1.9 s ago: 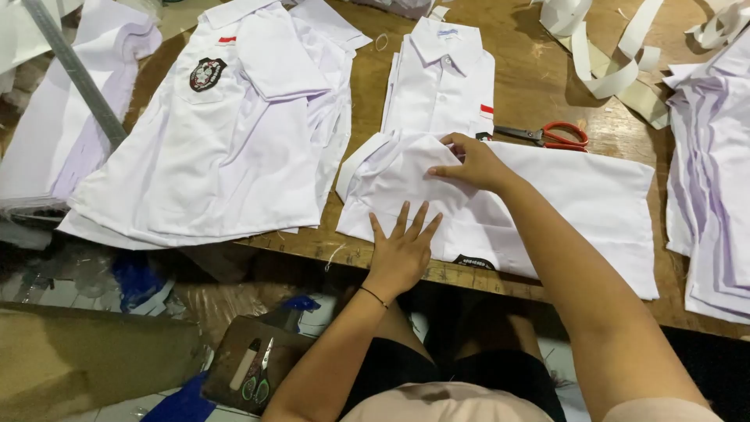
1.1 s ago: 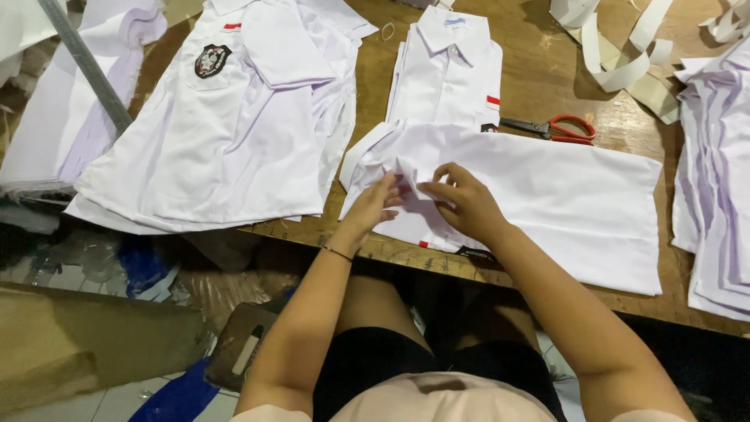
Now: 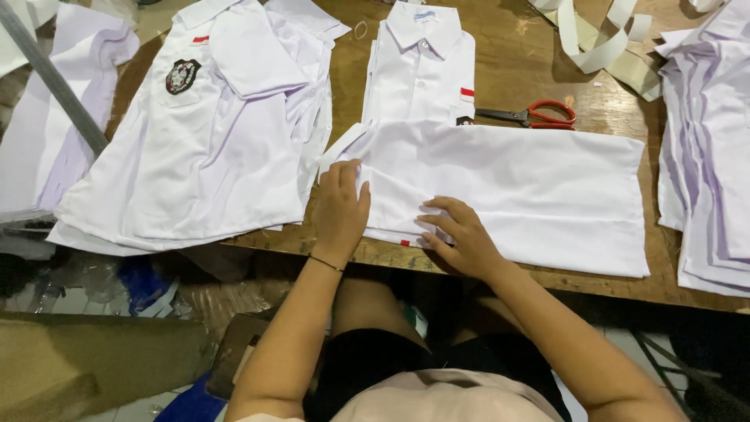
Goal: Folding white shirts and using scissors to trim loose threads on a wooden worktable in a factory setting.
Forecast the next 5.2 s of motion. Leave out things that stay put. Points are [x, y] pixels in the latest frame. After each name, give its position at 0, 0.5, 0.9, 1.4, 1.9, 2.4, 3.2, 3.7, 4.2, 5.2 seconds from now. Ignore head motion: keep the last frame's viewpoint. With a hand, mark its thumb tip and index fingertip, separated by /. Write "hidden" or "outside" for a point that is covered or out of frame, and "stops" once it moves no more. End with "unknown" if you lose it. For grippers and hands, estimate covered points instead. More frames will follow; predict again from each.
white short-sleeved uniform shirt: [487, 196] [487, 191] [496, 190] [490, 194] [496, 197] [487, 211] [493, 189] [495, 181] [498, 181] [492, 170]
left hand: [363, 184]/[357, 165] [410, 207]/[409, 180] [390, 209]/[405, 178] [379, 148]/[381, 115] [380, 148]/[382, 121] [417, 146]/[393, 151] [390, 104]/[419, 94] [401, 89]/[403, 50] [405, 74]/[401, 50] [429, 95]/[431, 79]
right hand: [422, 234]/[419, 219] [414, 250]/[420, 202] [528, 214]/[529, 208] [601, 172]/[613, 121] [652, 178]/[652, 174] [645, 207]/[640, 199] [642, 175]/[649, 158] [651, 164]/[664, 132] [623, 136]/[657, 149] [619, 142]/[640, 134]

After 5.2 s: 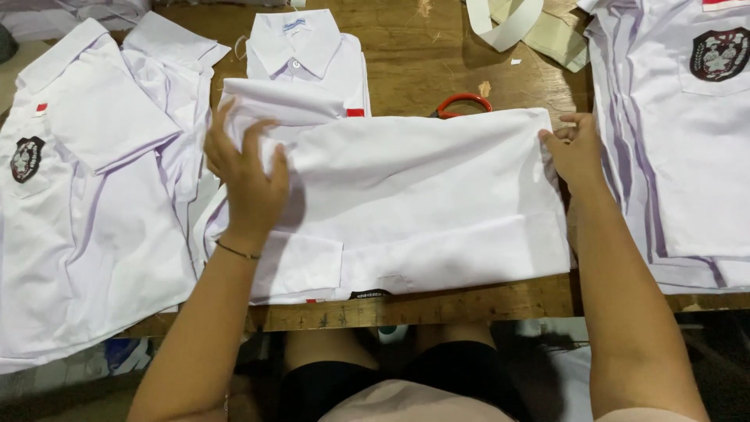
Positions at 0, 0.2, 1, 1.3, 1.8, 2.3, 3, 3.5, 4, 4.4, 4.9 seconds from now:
left hand: [279, 146]/[274, 128] [365, 211]/[363, 178] [394, 236]/[383, 198] [394, 240]/[383, 201] [394, 241]/[383, 203] [396, 242]/[385, 203] [339, 201]/[346, 181] [241, 171]/[226, 180] [206, 157]/[202, 157] [232, 159]/[211, 125] [220, 134]/[223, 126]
right hand: [542, 133]/[564, 119] [542, 157]/[558, 137] [433, 210]/[445, 179] [530, 188]/[568, 165] [487, 218]/[512, 186] [495, 220]/[504, 191] [549, 137]/[561, 172] [532, 139]/[549, 118] [536, 133]/[538, 129] [530, 138]/[532, 116] [535, 134]/[542, 133]

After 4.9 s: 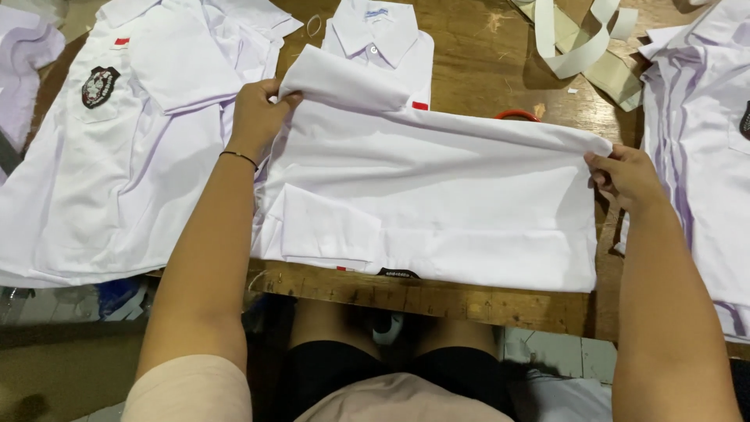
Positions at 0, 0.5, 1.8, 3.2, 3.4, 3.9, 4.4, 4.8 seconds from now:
white short-sleeved uniform shirt: [431, 193] [429, 198] [425, 216] stops
left hand: [297, 98]/[301, 91] [296, 118]/[297, 87] [262, 177]/[285, 190] [338, 191]/[340, 171] stops
right hand: [585, 158]/[592, 158] [593, 170]/[596, 138] [621, 212]/[587, 212] [576, 147]/[572, 143] [566, 157]/[566, 156] [568, 156]/[567, 150] [587, 168]/[596, 164] [557, 165]/[561, 160]

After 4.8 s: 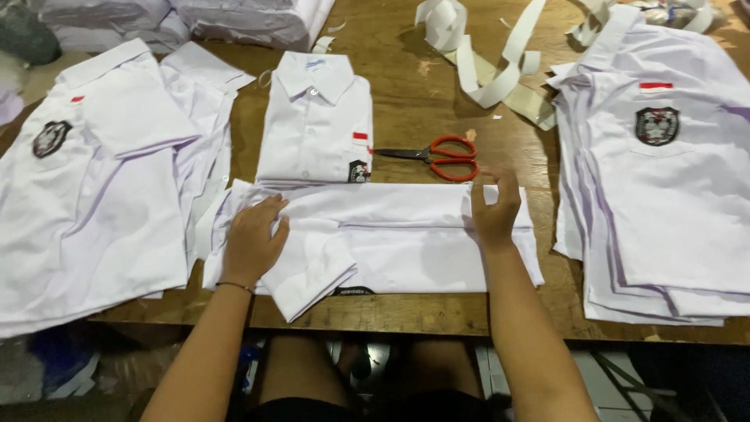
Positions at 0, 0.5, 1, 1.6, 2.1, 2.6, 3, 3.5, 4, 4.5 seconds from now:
left hand: [286, 220]/[286, 203] [277, 222]/[285, 207] [254, 299]/[268, 268] [253, 249]/[253, 261] [272, 239]/[278, 222] [330, 238]/[326, 212] [331, 237]/[324, 214] [331, 240]/[321, 215] [328, 237]/[322, 218] [329, 207]/[316, 187]
right hand: [480, 176]/[482, 171] [343, 255]/[321, 247] [342, 272]/[322, 259] [342, 239]/[337, 234] [347, 234]/[344, 225] [348, 228]/[344, 212] [385, 236]/[382, 219] [503, 226]/[503, 225] [504, 246]/[505, 242] [379, 215]/[390, 187]

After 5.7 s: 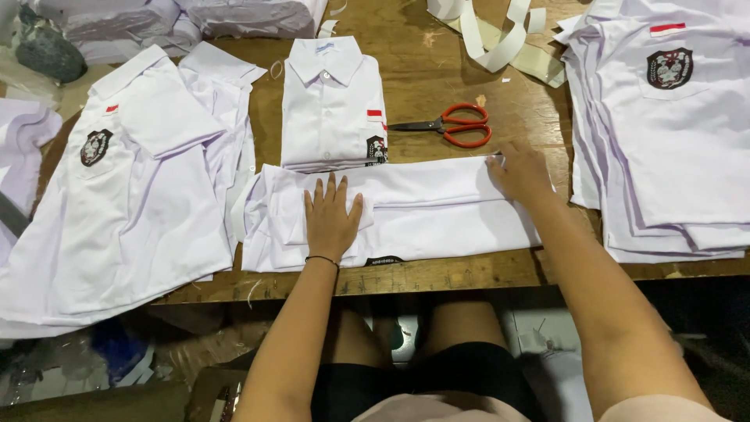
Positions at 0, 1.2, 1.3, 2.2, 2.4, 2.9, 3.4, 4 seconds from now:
white short-sleeved uniform shirt: [396, 212] [401, 209] [401, 209] [412, 207] stops
left hand: [360, 195]/[346, 180] [355, 200]/[353, 179] [368, 198]/[367, 179] [378, 204]/[368, 187] [377, 204]/[366, 186] [377, 204]/[366, 187] [310, 197]/[307, 180] [275, 228]/[265, 230]
right hand: [492, 161]/[499, 150] [513, 206]/[515, 178] [509, 217]/[511, 191] [496, 196]/[499, 172] [482, 189]/[472, 178] [547, 196]/[562, 179] [543, 207]/[560, 199] [558, 198]/[562, 200]

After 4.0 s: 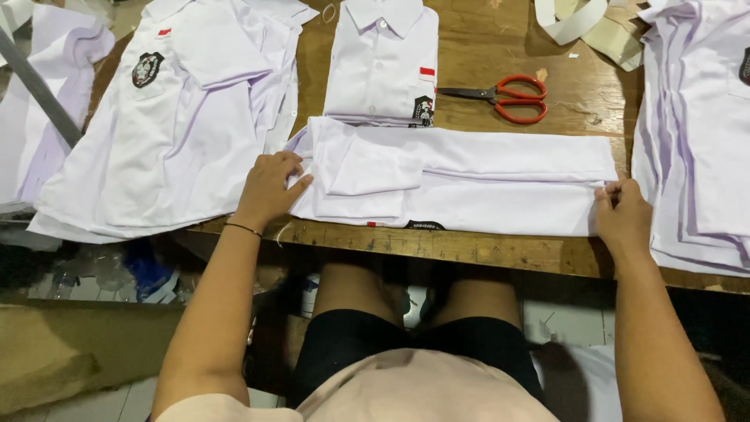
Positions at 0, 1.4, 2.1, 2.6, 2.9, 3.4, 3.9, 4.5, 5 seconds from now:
left hand: [309, 178]/[298, 179] [340, 174]/[343, 153] [397, 190]/[399, 153] [528, 153]/[526, 134] [551, 153]/[554, 133] [567, 153]/[568, 137] [556, 135]/[557, 125] [555, 165]/[541, 139] [567, 173]/[563, 156]
right hand: [603, 191]/[606, 193] [556, 192]/[569, 166] [589, 194]/[595, 176] [600, 178]/[627, 164] [600, 176]/[615, 174] [606, 170]/[604, 171] [585, 178]/[572, 160] [575, 208]/[642, 190] [611, 176]/[615, 174]

